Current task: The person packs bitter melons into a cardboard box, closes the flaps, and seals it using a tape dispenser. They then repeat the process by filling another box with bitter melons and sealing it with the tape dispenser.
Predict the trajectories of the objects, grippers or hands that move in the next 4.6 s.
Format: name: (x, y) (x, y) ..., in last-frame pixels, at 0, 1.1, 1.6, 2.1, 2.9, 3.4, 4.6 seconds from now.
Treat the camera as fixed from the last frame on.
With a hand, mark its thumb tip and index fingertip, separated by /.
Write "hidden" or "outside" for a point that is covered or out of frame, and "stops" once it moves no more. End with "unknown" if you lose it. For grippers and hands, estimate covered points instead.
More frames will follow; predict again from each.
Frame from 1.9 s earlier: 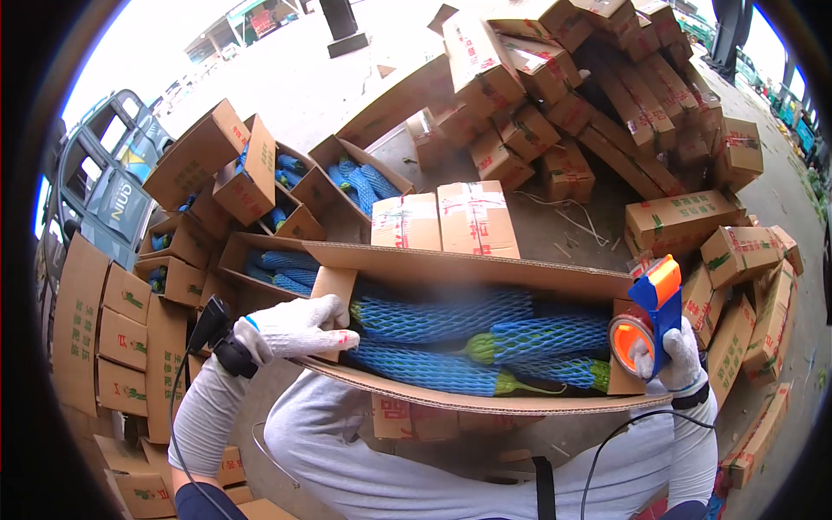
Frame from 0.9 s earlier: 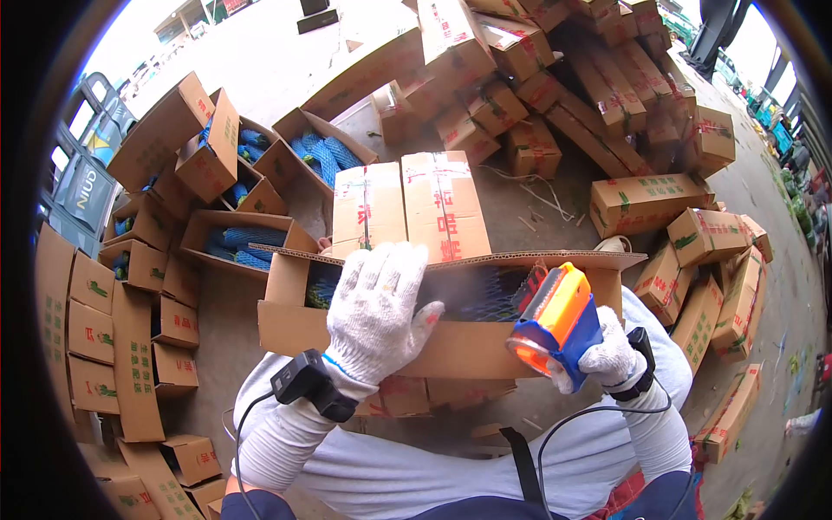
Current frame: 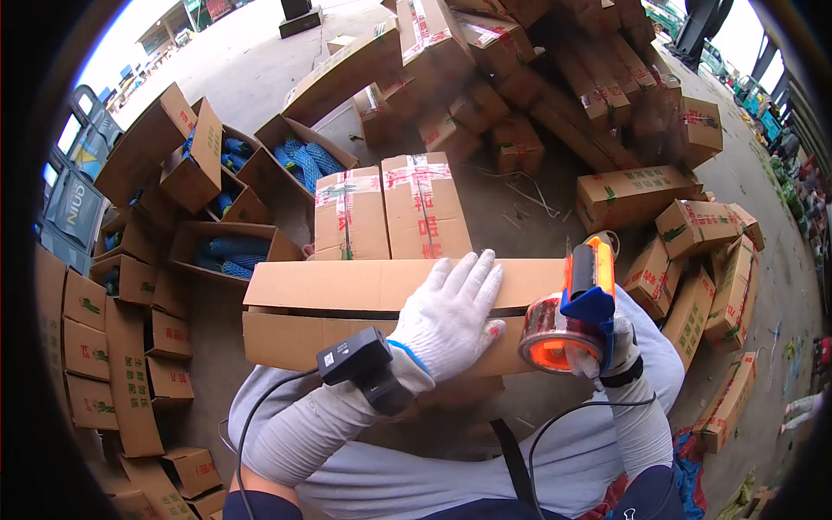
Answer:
blue and orange tape dispenser: (576, 312) (450, 306) (505, 306) (547, 309) (478, 294) (442, 297) (647, 309)
long cardboard box of bitter melons: (410, 316) (282, 349) (282, 349) (282, 349) (282, 349) (344, 328) (472, 317)
left hand: (496, 321)/(494, 265) (365, 290)/(389, 266) (130, 281)/(151, 259) (232, 197)/(230, 168) (172, 271)/(181, 253) (234, 296)/(241, 290) (359, 291)/(359, 246)
right hand: (616, 326)/(569, 285) (462, 325)/(471, 317) (525, 321)/(528, 313) (566, 338)/(553, 325) (493, 304)/(496, 304) (438, 306)/(474, 302) (647, 314)/(651, 307)

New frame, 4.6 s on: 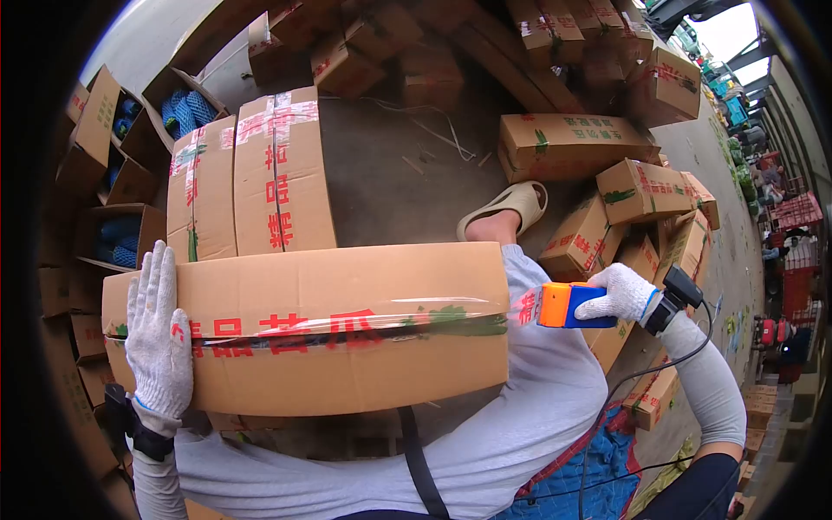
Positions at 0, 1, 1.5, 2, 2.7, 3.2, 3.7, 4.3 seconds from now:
blue and orange tape dispenser: (575, 305) (576, 437) (488, 467) (428, 397) (483, 169) (470, 188) (557, 257) (475, 325)
long cardboard box of bitter melons: (312, 330) (314, 355) (314, 355) (319, 327) (314, 311) (297, 358) (293, 371) (292, 300)
left hand: (171, 313)/(164, 253) (505, 459)/(501, 381) (540, 440)/(544, 418) (440, 232)/(440, 219) (428, 154)/(445, 167) (447, 193)/(472, 200) (488, 259)/(491, 263) (139, 313)/(139, 278)
right hand: (573, 317)/(581, 301) (596, 464)/(562, 421) (478, 503)/(478, 476) (416, 401)/(414, 369) (477, 146)/(446, 122) (528, 164)/(478, 147) (563, 288)/(567, 259) (422, 334)/(435, 325)

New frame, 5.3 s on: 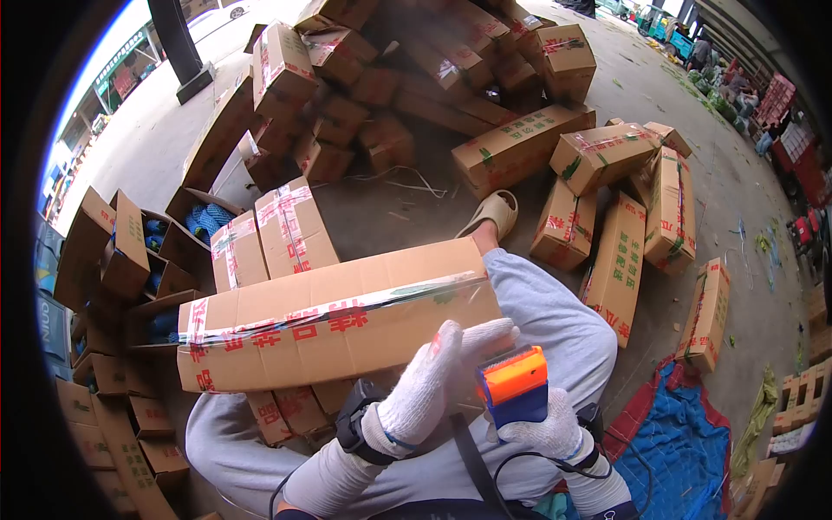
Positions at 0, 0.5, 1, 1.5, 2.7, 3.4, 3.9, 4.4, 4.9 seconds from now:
blue and orange tape dispenser: (515, 389) (494, 396) (459, 396) (441, 245) hidden (392, 338) (387, 313) (361, 313) (474, 285)
long cardboard box of bitter melons: (338, 318) (338, 318) (355, 325) (348, 306) (367, 291) (536, 159) (600, 113) stops
long cardboard box of bitter melons: hidden hidden hidden hidden hidden outside outside hidden (263, 306)
left hand: (448, 326)/(499, 327) (489, 339)/(506, 342) (423, 248)/(428, 241) (414, 204)/(401, 206) (191, 316)/(223, 304) (163, 465)/(154, 463) outside (134, 463)/(125, 450) (275, 380)/(278, 372)
right hand: (497, 430)/(495, 405) (478, 440)/(480, 415) (447, 423)/(439, 409) (432, 228)/(433, 216) (463, 242)/(467, 224) (386, 360)/(369, 343) (373, 317)/(379, 317) (349, 323)/(354, 318) (483, 269)/(474, 271)

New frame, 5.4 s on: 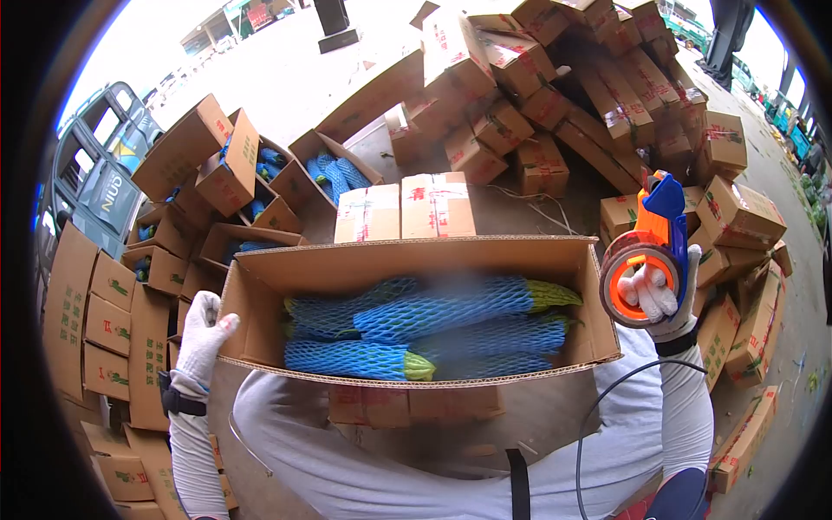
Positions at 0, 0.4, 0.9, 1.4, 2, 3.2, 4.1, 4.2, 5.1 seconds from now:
blue and orange tape dispenser: (650, 253) (583, 282) (626, 234) (474, 348) (393, 295) (369, 318) (402, 310) (524, 287) (632, 319)
long cardboard box of bitter melons: (416, 312) (371, 319) (361, 308) (338, 333) (315, 335) (304, 347) (368, 331) (392, 325) (456, 342)
left hand: (230, 313)/(220, 307) (285, 359)/(287, 348) (316, 324)/(297, 299) (375, 323)/(358, 278) (362, 349)/(352, 304) (201, 309)/(212, 301) (332, 305)/(319, 269) (331, 309)/(320, 271) (319, 312)/(318, 272)
right hand: (700, 248)/(662, 286) (636, 275)/(580, 273) (670, 229)/(623, 250) (494, 379)/(474, 349) (401, 306)/(415, 309) (360, 325)/(403, 320) (381, 318)/(451, 290) (498, 303)/(551, 287) (636, 321)/(638, 317)

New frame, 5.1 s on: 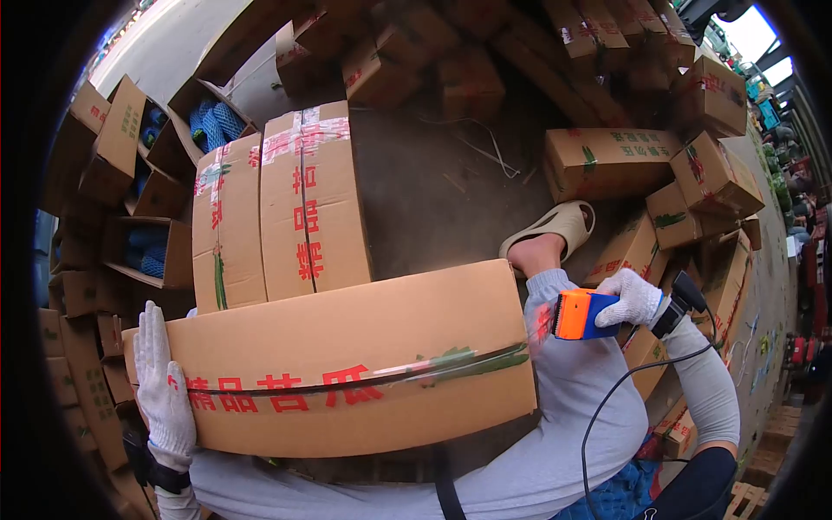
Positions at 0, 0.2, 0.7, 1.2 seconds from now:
blue and orange tape dispenser: (585, 315) (559, 307) (581, 379) (603, 486)
long cardboard box of bitter melons: (338, 364) (340, 364) (323, 355) (336, 511)
left hand: (168, 365)/(153, 312) (176, 359)/(155, 311) (180, 371)/(163, 315) (558, 514)/(598, 453)
right hand: (592, 324)/(594, 309) (561, 315)/(570, 303) (483, 310)/(499, 305) (609, 516)/(591, 478)

